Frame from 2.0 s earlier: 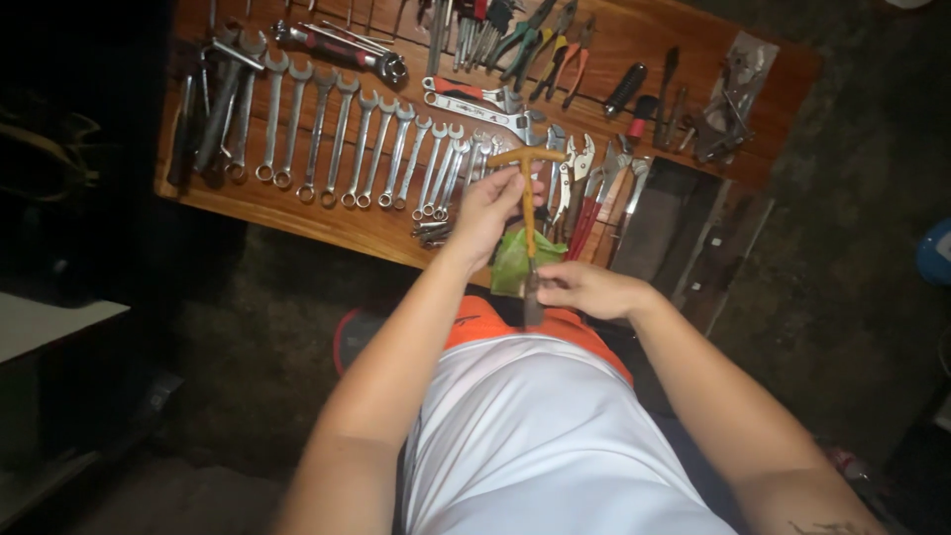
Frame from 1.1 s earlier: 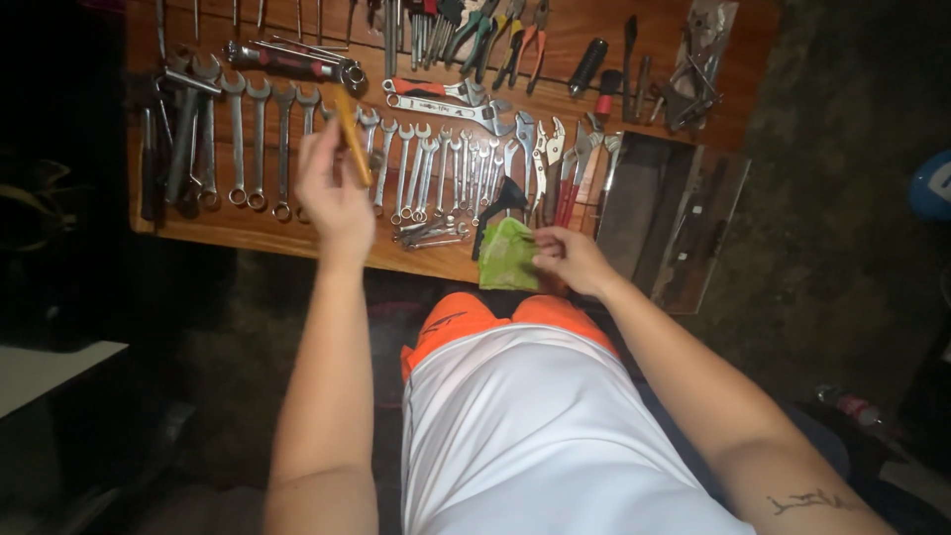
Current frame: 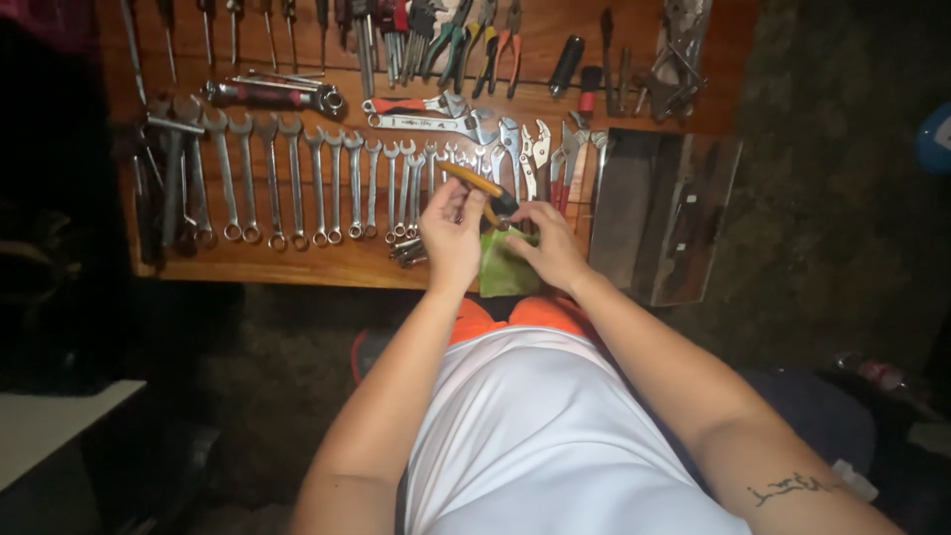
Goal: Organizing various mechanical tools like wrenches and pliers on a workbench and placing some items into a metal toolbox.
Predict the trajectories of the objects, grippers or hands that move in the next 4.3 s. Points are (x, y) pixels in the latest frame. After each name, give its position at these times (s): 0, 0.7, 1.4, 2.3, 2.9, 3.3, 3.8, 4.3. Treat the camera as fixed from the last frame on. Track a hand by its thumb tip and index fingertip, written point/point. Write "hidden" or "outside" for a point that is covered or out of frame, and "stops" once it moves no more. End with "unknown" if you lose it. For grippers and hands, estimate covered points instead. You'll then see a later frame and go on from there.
yellow T-handle socket wrench: (487, 205) (480, 120) (465, 116) (470, 106) stops
black ribbed cylindrical grip: (566, 64) (566, 64) (566, 64) (557, 74) (607, 162) (638, 191) (656, 206) (691, 224)
left hand: (478, 193)/(473, 181) (436, 114)/(439, 115) (429, 119)/(425, 127) (449, 117)/(443, 112) (603, 173)/(587, 113) (628, 206)/(622, 151) (630, 217)/(629, 180) (642, 243)/(663, 253)
right hand: (507, 243)/(516, 215) (535, 126)/(542, 99) (523, 107)/(521, 96) (565, 85)/(584, 74) (639, 177)/(617, 155) (661, 218)/(666, 171) (679, 237)/(704, 193) (686, 252)/(716, 211)

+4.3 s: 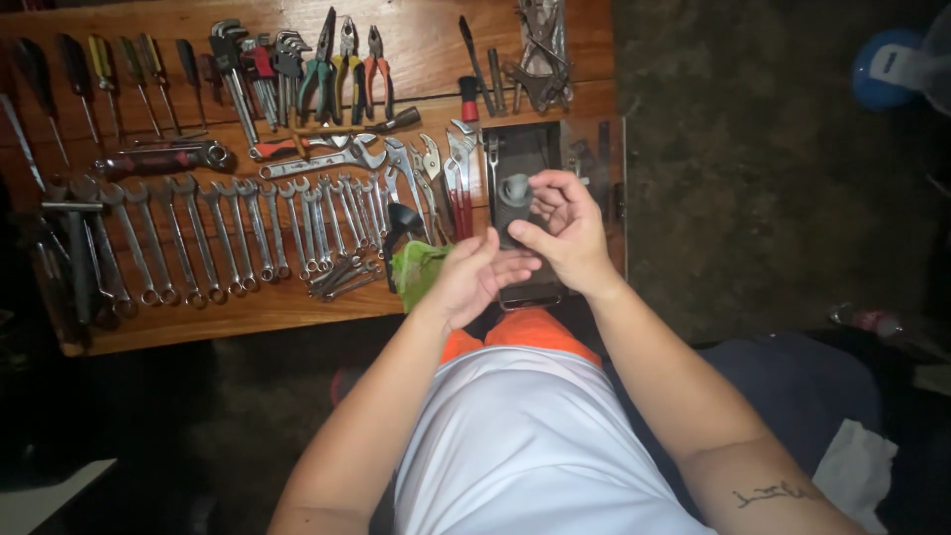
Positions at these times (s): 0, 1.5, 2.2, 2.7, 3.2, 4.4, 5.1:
black ribbed cylindrical grip: (514, 201) (514, 182) (509, 152) (530, 162) (529, 154) (528, 149) (519, 171)
left hand: (490, 230)/(519, 235) (462, 268)/(462, 255) (445, 262)/(444, 249) (447, 264)/(446, 251) (444, 266)/(444, 254) (447, 261)/(448, 247) (449, 262)/(450, 248)
right hand: (517, 229)/(534, 183) (531, 181)/(522, 170) (527, 170)/(522, 155) (529, 159)/(535, 164) (539, 152)/(544, 162) (529, 146)/(531, 145) (509, 183)/(525, 174)

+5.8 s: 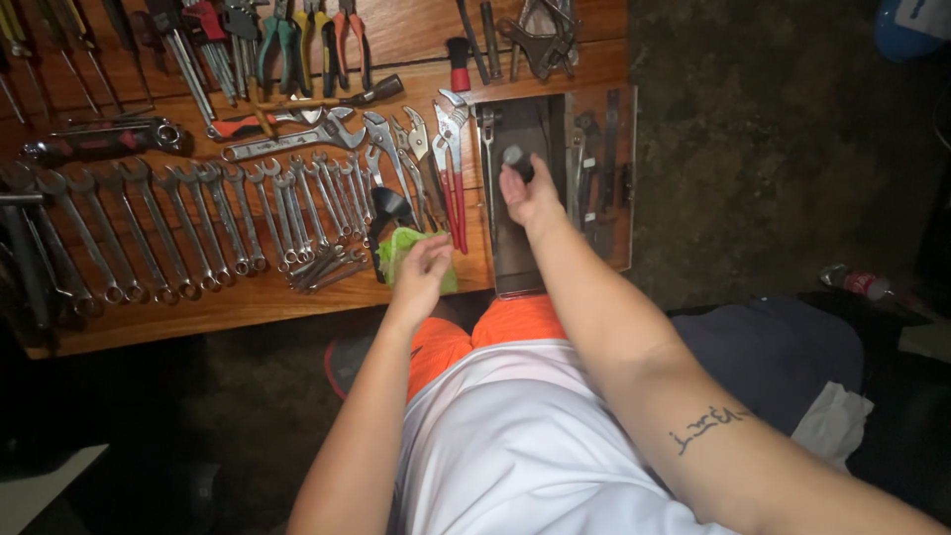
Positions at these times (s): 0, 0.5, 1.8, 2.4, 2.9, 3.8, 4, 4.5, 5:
black ribbed cylindrical grip: (519, 163) (526, 130) (517, 133) (514, 130) (516, 235) (516, 258) (518, 261) (523, 267) (523, 267)
left hand: (447, 253)/(447, 238) (448, 256)/(449, 240) (452, 248)/(452, 233) (455, 237)/(454, 224) (458, 243)/(458, 230) (464, 261)/(464, 247) (452, 249)/(461, 249) (462, 238)/(461, 227) (449, 223)/(448, 215)
right hand: (532, 155)/(515, 172) (527, 144)/(526, 145) (512, 156)/(530, 129) (501, 152)/(525, 126) (535, 249)/(533, 230) (520, 272)/(511, 254) (511, 239)/(514, 242) (541, 127)/(527, 108) (587, 45)/(601, 24)

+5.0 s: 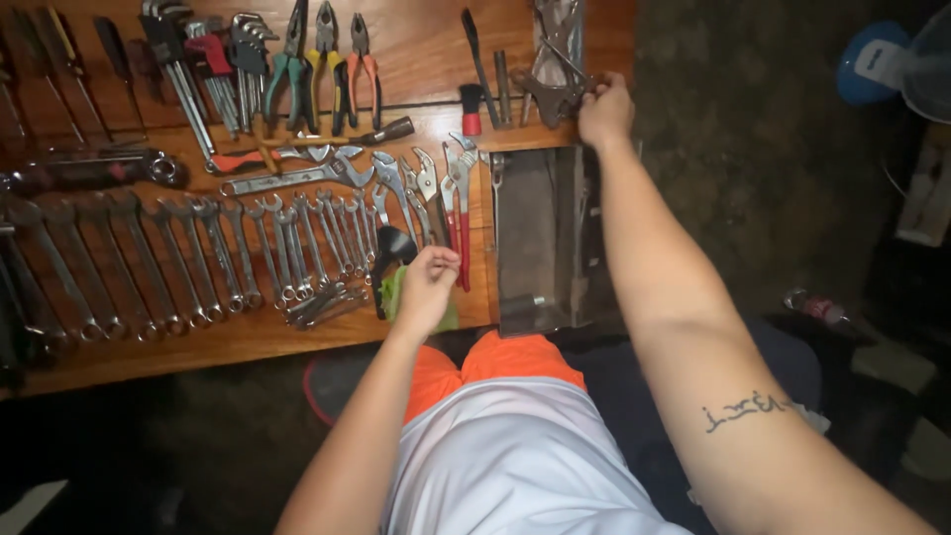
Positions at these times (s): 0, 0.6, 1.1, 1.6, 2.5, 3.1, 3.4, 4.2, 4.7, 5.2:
metal chain breaker tool: (553, 98) (553, 102) (559, 83) (577, 185) (558, 250) (549, 292) (550, 295) (543, 261) (522, 239) (529, 225)
left hand: (455, 267)/(454, 260) (441, 271)/(441, 264) (444, 282)/(445, 274) (450, 295)/(453, 284) (499, 307)/(504, 290) (469, 315)/(473, 301) (471, 316)/(475, 302) (458, 324)/(461, 308) stops
right hand: (591, 95)/(605, 76) (583, 83)/(585, 82) (585, 76)/(588, 69) (595, 166)/(590, 155) (565, 238)/(561, 227) (545, 270)/(537, 273) (544, 270)/(534, 274) (526, 252)/(521, 251) (517, 237)/(518, 238) (551, 217)/(530, 199)

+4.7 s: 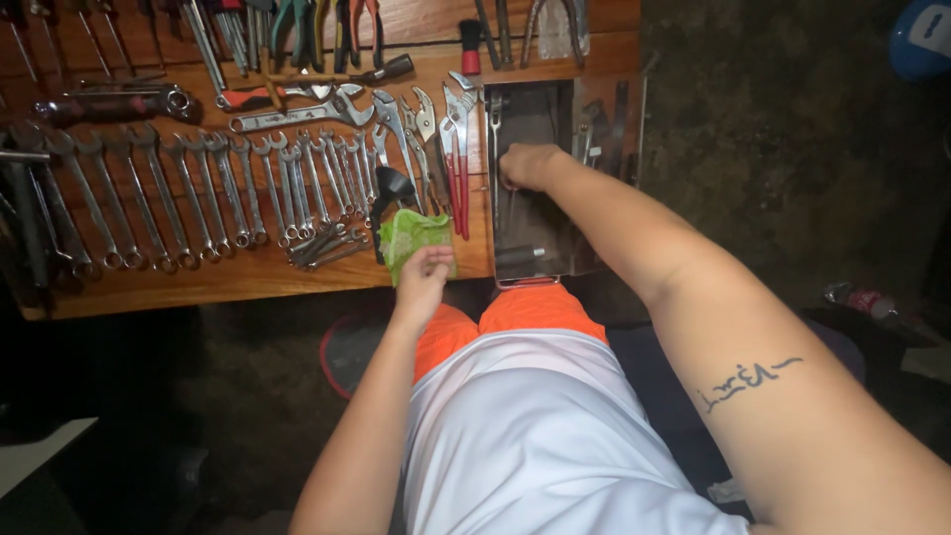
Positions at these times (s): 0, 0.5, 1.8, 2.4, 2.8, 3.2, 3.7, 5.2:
left hand: (444, 266)/(449, 250) (447, 260)/(453, 245) (453, 229)/(453, 208) (442, 228)/(445, 210) (459, 225)/(462, 206) (456, 229)/(460, 210) (474, 226)/(475, 206) (523, 205)/(526, 217)
right hand: (512, 184)/(514, 187) (544, 160)/(523, 142) (520, 199)/(544, 196) (526, 201)/(545, 198) (522, 195)/(538, 196) (535, 193)/(549, 190) (537, 206)/(550, 204) (538, 212)/(525, 212)

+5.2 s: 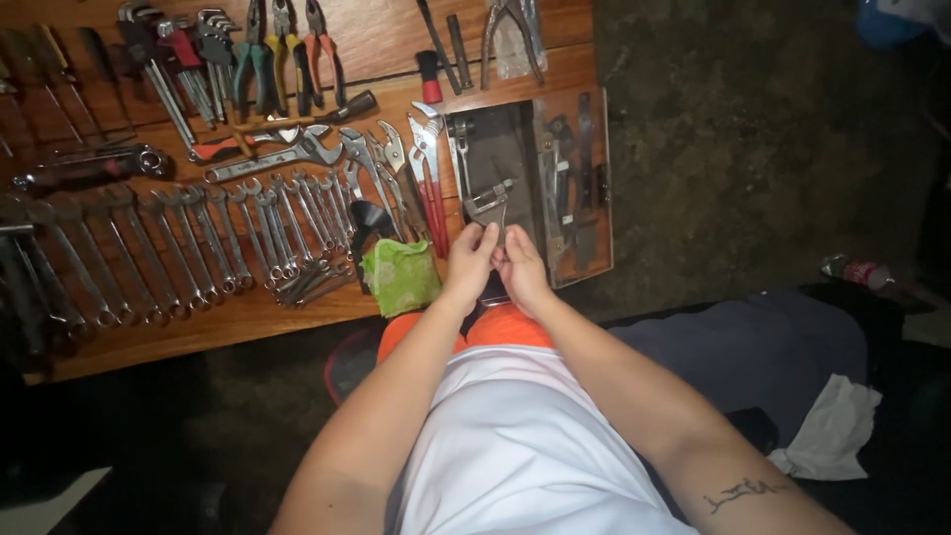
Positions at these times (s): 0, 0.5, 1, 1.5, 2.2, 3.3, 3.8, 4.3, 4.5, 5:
metal chain breaker tool: (489, 207) (476, 205) (480, 213) (476, 213) (479, 215) (477, 224) (476, 214) (474, 225) (475, 224) (483, 231)
left hand: (495, 226)/(499, 237) (476, 221)/(488, 224) (477, 230)/(489, 236) (473, 233)/(481, 237) (476, 233)/(485, 238) (477, 240)/(488, 240) (466, 231)/(470, 236) (471, 240)/(478, 247) (468, 239)/(477, 247) (476, 247)/(482, 256)
right hand: (512, 231)/(499, 232) (535, 225)/(536, 205) (541, 205)/(550, 156) (539, 244)/(517, 243) (530, 264)/(512, 266) (525, 195)/(515, 177) (543, 213)/(511, 225) (529, 177)/(502, 176) (518, 187)/(495, 168) (535, 158)/(516, 172)

